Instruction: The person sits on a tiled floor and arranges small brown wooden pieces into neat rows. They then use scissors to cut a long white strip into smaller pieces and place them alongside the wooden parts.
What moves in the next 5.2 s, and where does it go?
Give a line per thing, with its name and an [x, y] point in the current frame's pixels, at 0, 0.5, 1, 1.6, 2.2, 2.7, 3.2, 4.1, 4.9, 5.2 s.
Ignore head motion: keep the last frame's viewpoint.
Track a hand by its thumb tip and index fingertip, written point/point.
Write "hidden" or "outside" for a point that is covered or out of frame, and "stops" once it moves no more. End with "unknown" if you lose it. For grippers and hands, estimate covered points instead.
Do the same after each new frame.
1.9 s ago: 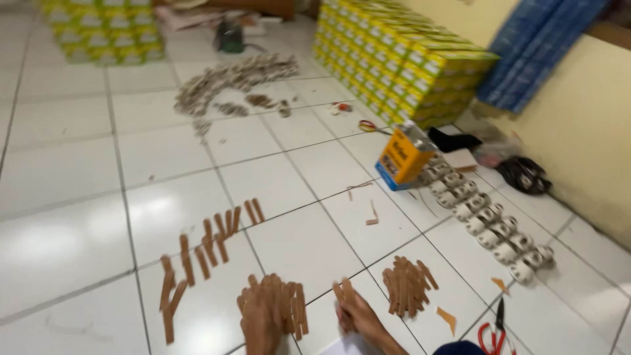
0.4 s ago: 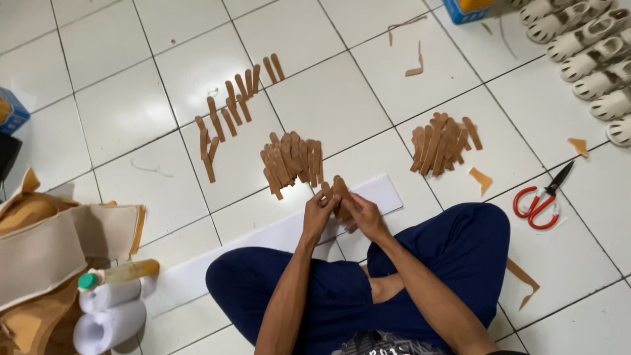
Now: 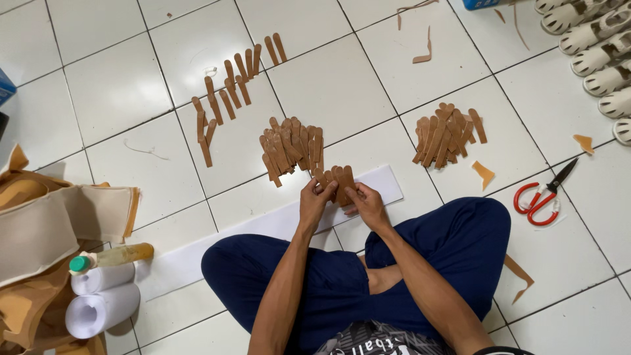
left hand: [335, 183]/[333, 177] [337, 183]/[332, 176] [338, 183]/[332, 178] [284, 169]/[279, 166] [303, 172]/[308, 169] [309, 177]/[308, 168] [281, 146]/[279, 139] [206, 119]/[206, 130] [205, 109]/[199, 109] [211, 108]/[206, 109]
right hand: [347, 189]/[343, 189] [347, 188]/[342, 190] [343, 191]/[341, 188] [298, 162]/[299, 159] [321, 179]/[319, 178] [436, 160]/[447, 159] [422, 158]/[430, 155] [245, 107]/[255, 93] [229, 93]/[236, 92] [203, 92]/[215, 83]

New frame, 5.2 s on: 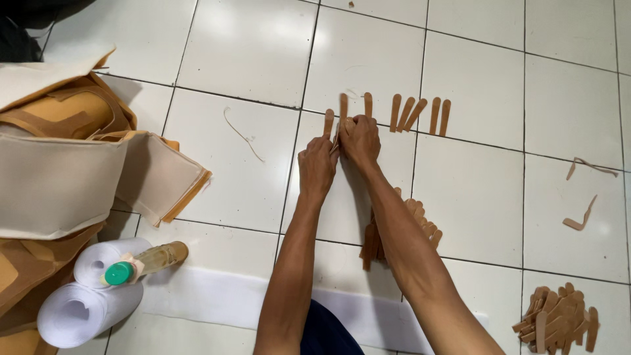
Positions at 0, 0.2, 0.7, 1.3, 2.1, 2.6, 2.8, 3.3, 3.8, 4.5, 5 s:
left hand: [339, 151]/[333, 148] [339, 150]/[333, 148] [340, 153]/[335, 146] [374, 180]/[369, 179] [447, 322]/[447, 308] [456, 322]/[450, 306] [454, 319]/[442, 296] [422, 282]/[413, 273] [396, 253]/[404, 247] [421, 278]/[424, 263] [424, 285]/[422, 271]
right hand: [339, 126]/[355, 121] [344, 133]/[356, 128] [357, 124]/[364, 120] [398, 194]/[394, 197] [467, 344]/[464, 332] [467, 334]/[468, 331] [470, 326]/[471, 326] [440, 294]/[443, 288] [443, 268]/[447, 266] [445, 295]/[443, 283] [544, 337]/[564, 331]

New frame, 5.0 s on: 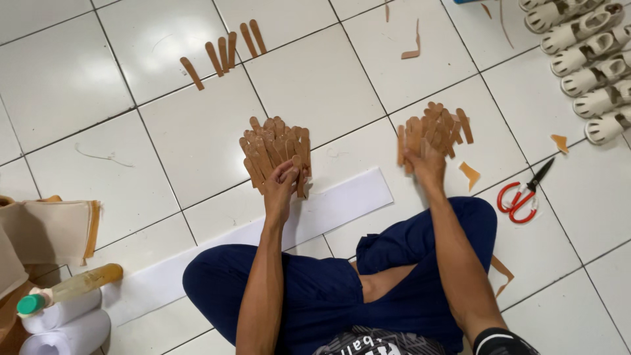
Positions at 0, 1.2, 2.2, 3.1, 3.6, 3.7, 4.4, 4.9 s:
left hand: [294, 169]/[294, 161] [282, 172]/[277, 168] [308, 175]/[306, 169] [289, 168]/[300, 176] [292, 169]/[301, 179] [294, 170]/[302, 179] [328, 184]/[337, 187] [332, 187]/[329, 186]
right hand: [403, 149]/[419, 136] [311, 166]/[314, 170] [328, 183]/[323, 182] [432, 149]/[445, 147] [424, 147]/[428, 149] [428, 147]/[436, 148] [340, 178]/[332, 170] [339, 177]/[334, 171]

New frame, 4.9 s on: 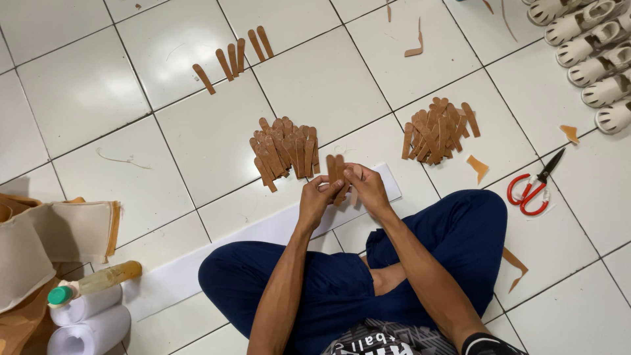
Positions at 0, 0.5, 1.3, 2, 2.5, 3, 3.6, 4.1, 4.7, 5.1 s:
long white strip: [266, 234] [266, 234] [266, 234] [266, 234] [266, 234] [266, 234] [271, 232] [265, 185] [264, 204] [264, 204]
pile of brown flat pieces: [284, 149] [284, 149] [284, 149] [284, 149] [285, 149] [273, 138] [259, 117] stops
pile of brown flat pieces: [439, 130] [439, 130] [439, 130] [439, 130] [440, 132] [429, 110] [420, 82] stops
left hand: [340, 180]/[337, 180] [332, 176]/[331, 172] [280, 168]/[279, 163] [335, 183]/[335, 189] [316, 171]/[290, 155] [310, 135]/[274, 112] [302, 239]/[291, 200] [304, 185]/[292, 170] [318, 227]/[309, 213] [311, 209]/[304, 198]
right hand: [346, 171]/[342, 165] [357, 165]/[346, 155] [309, 151]/[313, 141] [331, 174]/[333, 172] [425, 142]/[470, 127] [398, 110]/[441, 81] [343, 204]/[350, 171] [336, 204]/[346, 167] [325, 225]/[340, 162] [297, 211]/[296, 182]

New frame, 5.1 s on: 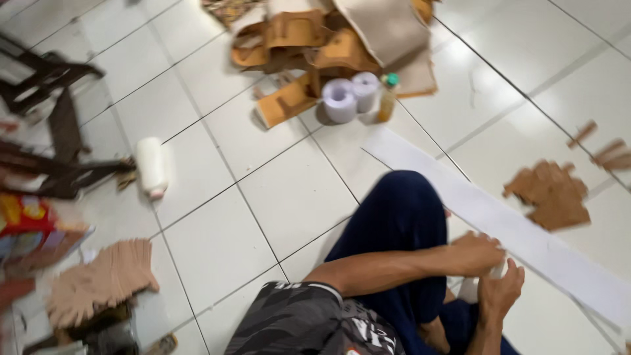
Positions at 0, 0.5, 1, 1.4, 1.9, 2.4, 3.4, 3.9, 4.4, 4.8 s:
long white strip: [498, 229] [507, 218] [494, 208] [491, 212] [492, 215] [497, 217] [481, 226] [476, 229] stops
left hand: [492, 266]/[500, 257] [499, 228]/[505, 224] [506, 236]/[516, 227] [492, 233]/[513, 228] [507, 230]/[515, 225] [512, 232]/[521, 225] [506, 233]/[517, 228] [529, 223]/[530, 220] [539, 198]/[534, 195] [560, 178]/[561, 179]
right hand: [483, 251]/[512, 248] [527, 267]/[540, 268] [566, 242]/[584, 248] [591, 239]/[584, 242] outside outside [609, 154]/[621, 165] outside/[624, 182] [606, 154]/[610, 168] [550, 178]/[547, 180]

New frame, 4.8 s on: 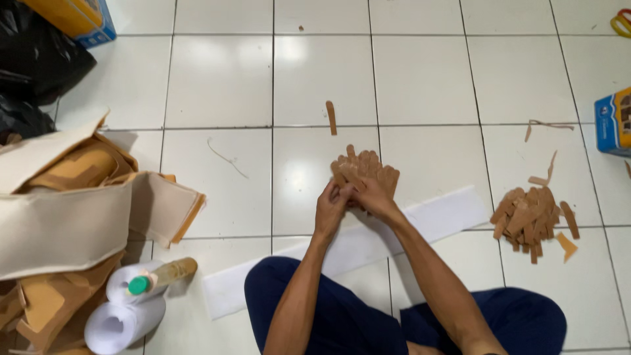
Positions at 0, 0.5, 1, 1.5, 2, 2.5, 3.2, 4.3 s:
long white strip: [347, 248] [347, 248] [347, 248] [347, 248] [347, 248] [347, 248] [361, 240] [344, 257]
left hand: [348, 187]/[349, 179] [357, 205]/[355, 201] [353, 198]/[347, 194] [339, 202]/[324, 192] [331, 209]/[314, 195] [326, 223]/[316, 194] [337, 277]/[319, 241] [327, 262]/[336, 252]
right hand: [343, 187]/[343, 181] [360, 213]/[359, 207] [379, 202]/[382, 202] [402, 199]/[399, 193] [373, 177]/[377, 166] [331, 131]/[334, 130] [522, 249]/[562, 238] [469, 275]/[507, 249]

